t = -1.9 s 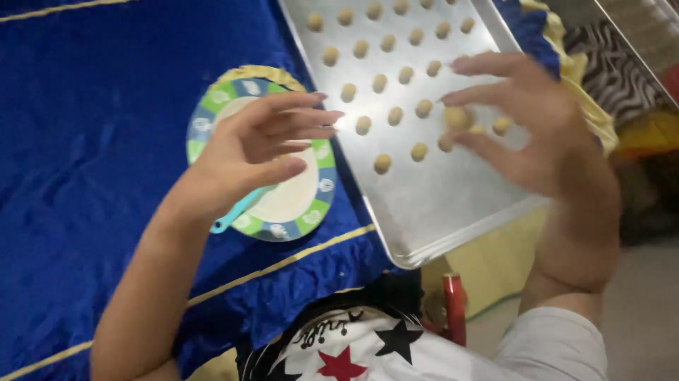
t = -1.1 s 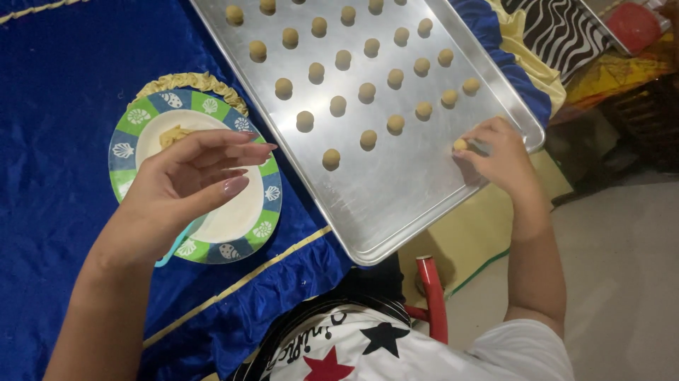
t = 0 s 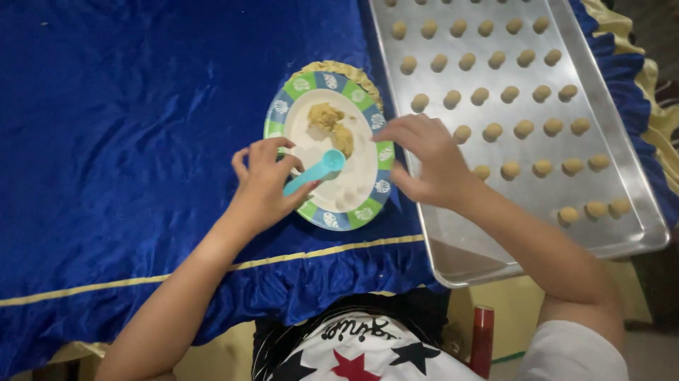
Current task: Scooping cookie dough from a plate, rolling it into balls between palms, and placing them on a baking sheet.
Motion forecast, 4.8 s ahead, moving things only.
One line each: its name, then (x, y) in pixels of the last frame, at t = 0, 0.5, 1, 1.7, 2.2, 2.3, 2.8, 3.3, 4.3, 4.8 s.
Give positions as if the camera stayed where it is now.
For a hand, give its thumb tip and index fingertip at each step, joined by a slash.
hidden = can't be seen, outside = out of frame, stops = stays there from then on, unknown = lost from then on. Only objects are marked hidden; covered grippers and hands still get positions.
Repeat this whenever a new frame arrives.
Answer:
turquoise measuring spoon: (313, 174) (274, 131) (277, 127) (292, 139) (297, 141) (298, 141) (299, 142) (319, 168) (328, 186) (331, 183)
cookie dough ball: (342, 135) (342, 139) (346, 157) (349, 148) (350, 145) (350, 144) (351, 140) (350, 143) (356, 168) (358, 163)
left hand: (312, 186)/(297, 174) (274, 140)/(265, 148) (278, 135)/(275, 149) (291, 148)/(297, 146) (295, 152)/(302, 150) (296, 152)/(303, 150) (297, 153)/(305, 150) (315, 177)/(328, 170) (324, 192)/(339, 188) (326, 191)/(340, 184)
right hand: (392, 164)/(378, 141) (345, 153)/(349, 134) (343, 168)/(340, 150) (346, 154)/(342, 137) (344, 158)/(336, 152) (345, 156)/(338, 152) (342, 152)/(335, 129) (342, 151)/(336, 132) (350, 180)/(337, 169) (351, 174)/(341, 169)

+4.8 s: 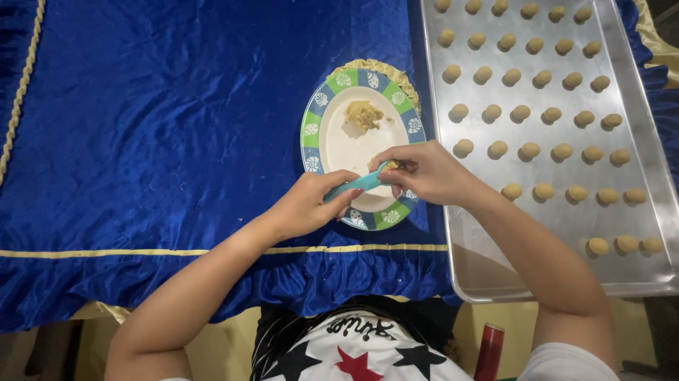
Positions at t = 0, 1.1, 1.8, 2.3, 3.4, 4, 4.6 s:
turquoise measuring spoon: (361, 183) (357, 176) (355, 170) (360, 176) (362, 181) (351, 172) (349, 160)
cookie dough ball: (389, 166) (386, 159) (380, 155) (385, 163) (392, 168) (380, 156) (375, 156)
left hand: (355, 190)/(369, 185) (349, 184)/(366, 180) (346, 178)/(361, 173) (350, 183)/(367, 179) (353, 188)/(368, 186) (344, 179)/(358, 174) (340, 171)/(350, 167)
right hand: (382, 176)/(372, 171) (384, 161)/(370, 152) (399, 130)/(381, 134) (384, 143)/(372, 140) (373, 181)/(370, 168) (376, 169)/(368, 143) (397, 137)/(398, 132)

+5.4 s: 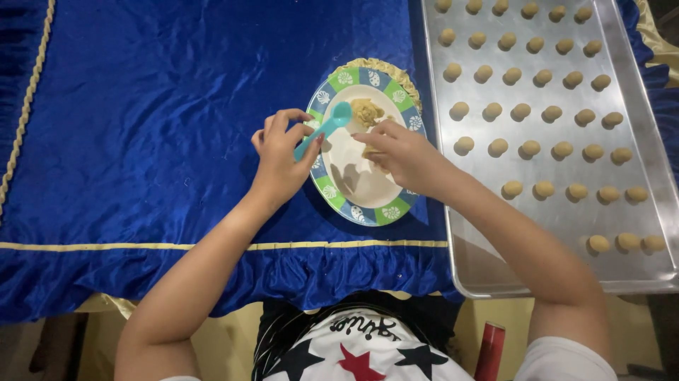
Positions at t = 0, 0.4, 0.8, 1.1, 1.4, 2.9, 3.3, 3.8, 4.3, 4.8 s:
turquoise measuring spoon: (323, 130) (321, 127) (325, 130) (326, 132) (328, 133) (306, 109) (298, 106) (327, 137) (331, 149) (320, 141)
cookie dough ball: (371, 152) (370, 151) (369, 149) (372, 158) (375, 166) (344, 190) (351, 194) (359, 199) (422, 128) (404, 97)
left hand: (319, 137)/(313, 142) (319, 136)/(315, 141) (323, 136)/(318, 143) (323, 137)/(318, 144) (325, 139)/(319, 145) (303, 119)/(300, 122) (293, 115)/(294, 121) (324, 142)/(316, 142) (330, 155)/(319, 139) (347, 50)/outside
right hand: (368, 156)/(355, 140) (359, 167)/(355, 159) (375, 142)/(367, 131) (379, 150)/(377, 135) (370, 170)/(376, 165) (349, 189)/(341, 183) (317, 145)/(310, 140) (366, 201)/(361, 197) (410, 133)/(404, 116) (389, 119)/(381, 74)

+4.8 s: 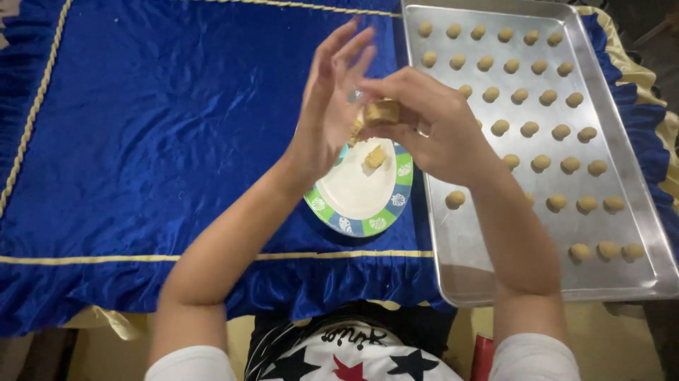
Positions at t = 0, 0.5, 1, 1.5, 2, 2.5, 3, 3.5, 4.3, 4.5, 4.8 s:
left hand: (326, 71)/(353, 25) (384, 61)/(412, 55) (391, 126)/(399, 71) (360, 89)/(390, 67) (400, 103)/(388, 61) (326, 78)/(372, 42) (349, 79)/(389, 67) (331, 64)/(372, 39) (335, 89)/(378, 50) (329, 70)/(385, 49) (358, 103)/(384, 64)
right hand: (368, 132)/(359, 92) (397, 147)/(431, 33) (369, 135)/(351, 53) (377, 123)/(363, 43) (341, 185)/(308, 102) (352, 135)/(343, 57) (342, 140)/(328, 83) (338, 205)/(311, 124) (339, 194)/(320, 104) (343, 180)/(328, 92) (347, 156)/(341, 67)

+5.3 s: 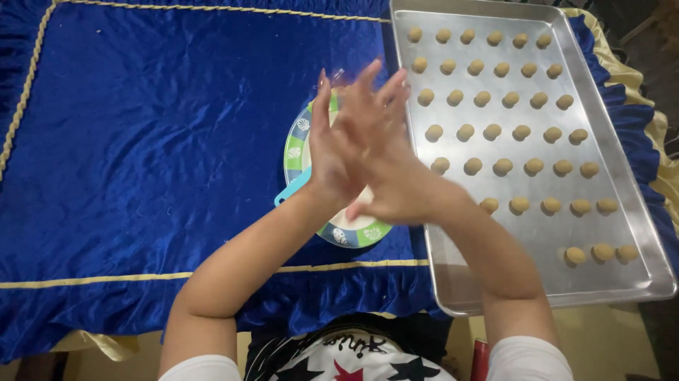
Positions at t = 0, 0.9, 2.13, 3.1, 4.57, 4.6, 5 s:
cookie dough ball: hidden hidden hidden hidden (359, 126) (366, 124) (396, 114)
left hand: (327, 83)/(399, 71) (292, 93)/(347, 68) (362, 93)/(404, 73) (353, 97)/(407, 90) (355, 85)/(384, 67) (365, 88)/(390, 66) (400, 121)/(416, 100)
right hand: (346, 216)/(320, 130) (343, 239)/(302, 161) (342, 207)/(313, 135) (350, 196)/(325, 105) (358, 140)/(356, 99) (363, 137)/(362, 98) (383, 127)/(395, 97)

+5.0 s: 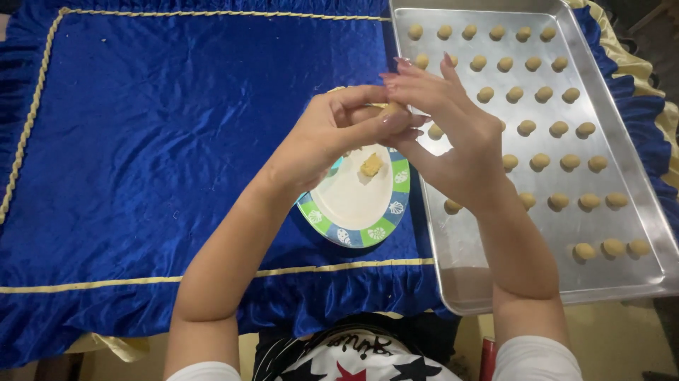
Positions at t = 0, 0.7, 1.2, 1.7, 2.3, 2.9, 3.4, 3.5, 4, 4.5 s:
cookie dough ball: (394, 114) (394, 127) (400, 138) (396, 138) hidden hidden (408, 123) (456, 113) (611, 230) (554, 247)
left hand: (397, 121)/(413, 99) (404, 135)/(418, 106) (399, 128)/(433, 111) (398, 137)/(420, 112) (402, 139)/(415, 109) (394, 129)/(413, 103) (397, 115)/(424, 88) (404, 119)/(431, 94) (443, 147)/(462, 131) (447, 158)/(463, 140)
right hand: (382, 128)/(392, 97) (373, 145)/(400, 95) (381, 135)/(396, 106) (376, 135)/(392, 106) (371, 138)/(377, 124) (373, 132)/(383, 116) (401, 126)/(409, 100) (437, 124)/(452, 96) (599, 239)/(606, 220) (551, 252)/(552, 245)

